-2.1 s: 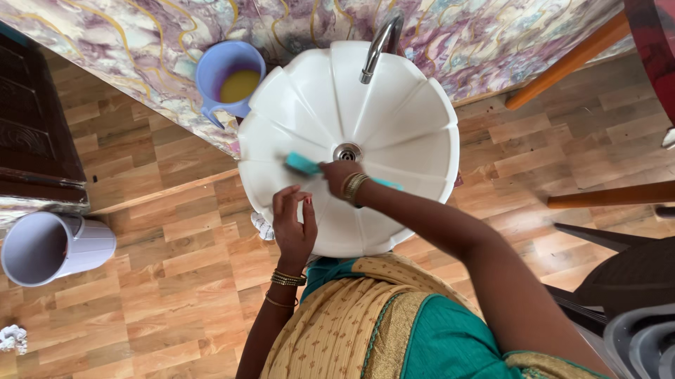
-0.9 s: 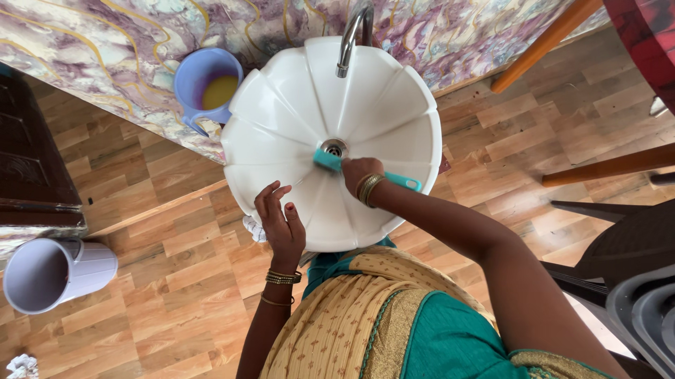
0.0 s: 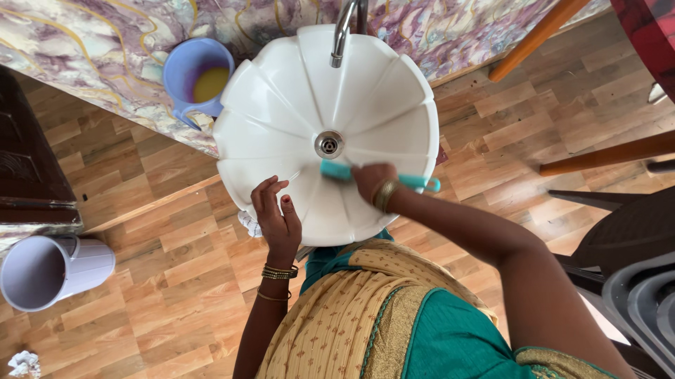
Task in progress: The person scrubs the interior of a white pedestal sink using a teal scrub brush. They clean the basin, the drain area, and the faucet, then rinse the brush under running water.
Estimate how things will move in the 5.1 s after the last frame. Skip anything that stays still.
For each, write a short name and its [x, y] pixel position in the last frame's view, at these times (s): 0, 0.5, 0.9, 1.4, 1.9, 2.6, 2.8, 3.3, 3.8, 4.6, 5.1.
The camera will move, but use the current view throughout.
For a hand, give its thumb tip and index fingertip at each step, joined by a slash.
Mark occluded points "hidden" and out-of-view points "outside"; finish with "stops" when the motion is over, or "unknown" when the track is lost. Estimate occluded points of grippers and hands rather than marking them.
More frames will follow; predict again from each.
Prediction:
teal scrub brush: [379, 176] [378, 177] [408, 182] [417, 169] [409, 150] [434, 134] [384, 141] [389, 139] [384, 130] [375, 117] [365, 118]
left hand: [285, 195]/[285, 182] [285, 191]/[286, 182] [285, 192]/[286, 183] [287, 189]/[287, 183] [328, 177]/[302, 157] [331, 179]/[298, 156] [330, 179]/[296, 155] [329, 179]/[295, 156] [329, 179]/[295, 157] [330, 181]/[298, 158] [331, 182]/[300, 160]
right hand: [362, 181]/[361, 175] [363, 186]/[362, 180] [388, 189]/[387, 191] [395, 178]/[396, 180] [387, 156]/[388, 154] [409, 142]/[412, 140] [371, 154]/[371, 147] [374, 130]/[372, 119] [369, 122]/[365, 107] [359, 109]/[356, 98] [350, 112]/[340, 99]

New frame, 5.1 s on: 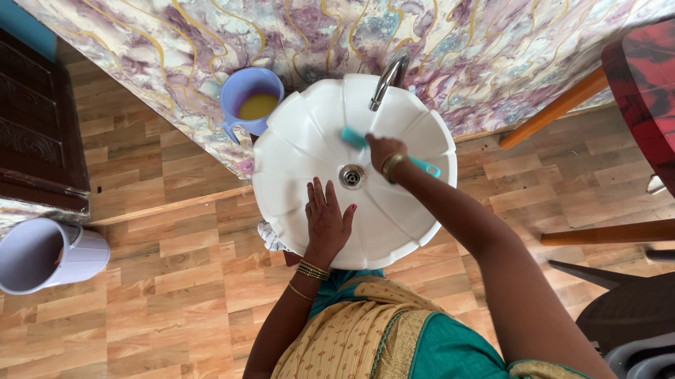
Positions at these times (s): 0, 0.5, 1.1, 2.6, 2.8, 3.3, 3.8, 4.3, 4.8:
teal scrub brush: [390, 154] [379, 152] [367, 139] [358, 178] [331, 178] [331, 186] [332, 190] [333, 200] [335, 215]
left hand: [354, 207]/[328, 182] [354, 206]/[328, 182] [354, 207]/[329, 183] [350, 203]/[324, 180] [346, 202]/[321, 178] [347, 203]/[321, 178] [345, 203]/[322, 178] stops
right hand: [377, 146]/[370, 134] [363, 152]/[362, 140] [361, 139]/[361, 130] [352, 183]/[351, 167] [328, 183]/[324, 167] [326, 194]/[322, 173] [324, 199]/[317, 179] [323, 206]/[319, 195] [329, 225]/[329, 215]

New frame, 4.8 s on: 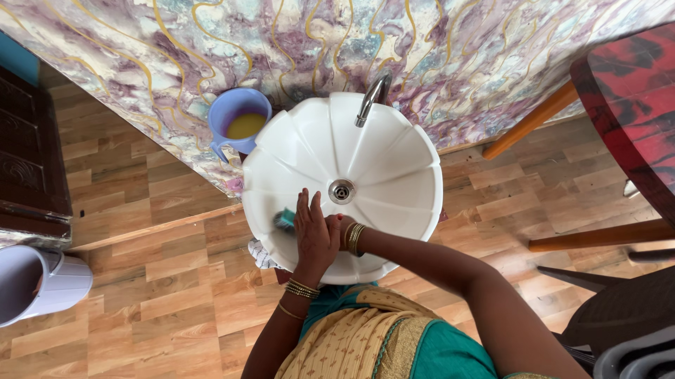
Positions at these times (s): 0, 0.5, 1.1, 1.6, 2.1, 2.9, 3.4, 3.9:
teal scrub brush: [329, 230] [343, 225] [343, 226] [346, 228] [348, 230] [382, 207] [390, 209] [403, 197]
right hand: [324, 239]/[323, 230] [332, 229]/[321, 217] [333, 235]/[324, 227] [334, 234]/[325, 226] [337, 236]/[326, 231] [367, 213]/[363, 207] [373, 214]/[369, 210] [387, 202]/[383, 198]

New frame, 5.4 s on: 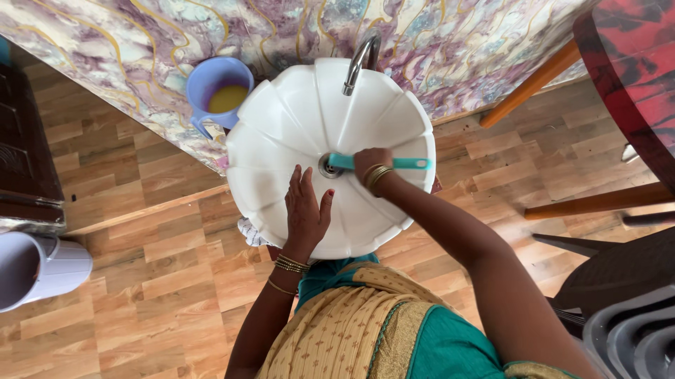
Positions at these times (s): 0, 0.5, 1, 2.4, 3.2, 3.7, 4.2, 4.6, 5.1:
teal scrub brush: [379, 162] [381, 161] [377, 160] [362, 147] [349, 167] [357, 175] [362, 182] [369, 174] [375, 172]
right hand: [370, 173]/[370, 167] [366, 162]/[368, 163] [362, 159]/[363, 157] [350, 154]/[350, 149] [335, 172]/[335, 171] [342, 181]/[338, 172] [351, 190]/[351, 186] [356, 183]/[358, 181] [364, 185]/[365, 182]

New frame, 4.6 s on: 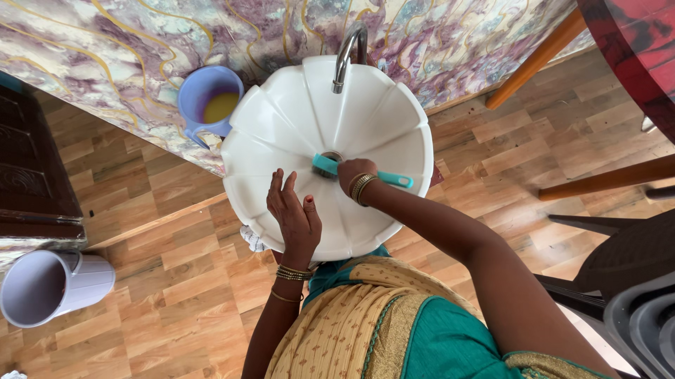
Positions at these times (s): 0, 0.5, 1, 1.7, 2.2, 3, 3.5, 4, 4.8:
teal scrub brush: [362, 172] [367, 170] [371, 170] [384, 176] [396, 153] [382, 152] [387, 146] [384, 132] [362, 137]
right hand: [349, 181]/[351, 179] [357, 183]/[358, 180] [358, 180]/[361, 180] [369, 190]/[368, 187] [384, 174]/[382, 162] [368, 165]/[369, 158] [370, 151]/[373, 142] [367, 133]/[368, 125] [344, 138]/[346, 134]

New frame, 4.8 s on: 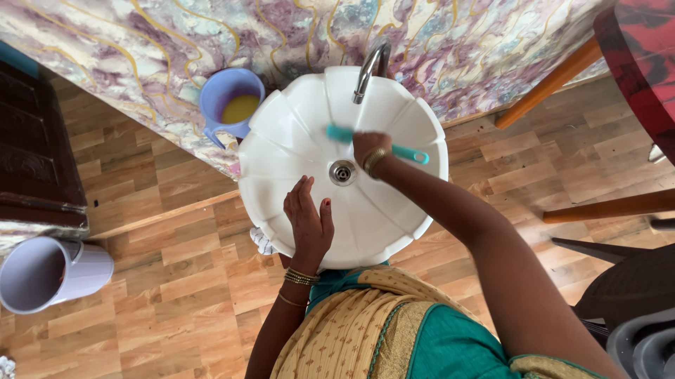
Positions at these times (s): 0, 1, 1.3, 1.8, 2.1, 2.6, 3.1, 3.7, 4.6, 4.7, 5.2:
teal scrub brush: [377, 145] [377, 150] [367, 165] [373, 165] [361, 165] [355, 175] [354, 181] [368, 197] [387, 199] [388, 198] [398, 200]
right hand: [359, 145]/[361, 141] [362, 161]/[362, 154] [356, 178]/[355, 164] [360, 171]/[360, 166] [347, 170]/[347, 163] [341, 183]/[337, 174] [345, 189]/[338, 176] [351, 204]/[343, 199] [372, 209]/[368, 207] [372, 208]/[367, 206] [380, 204]/[380, 204]

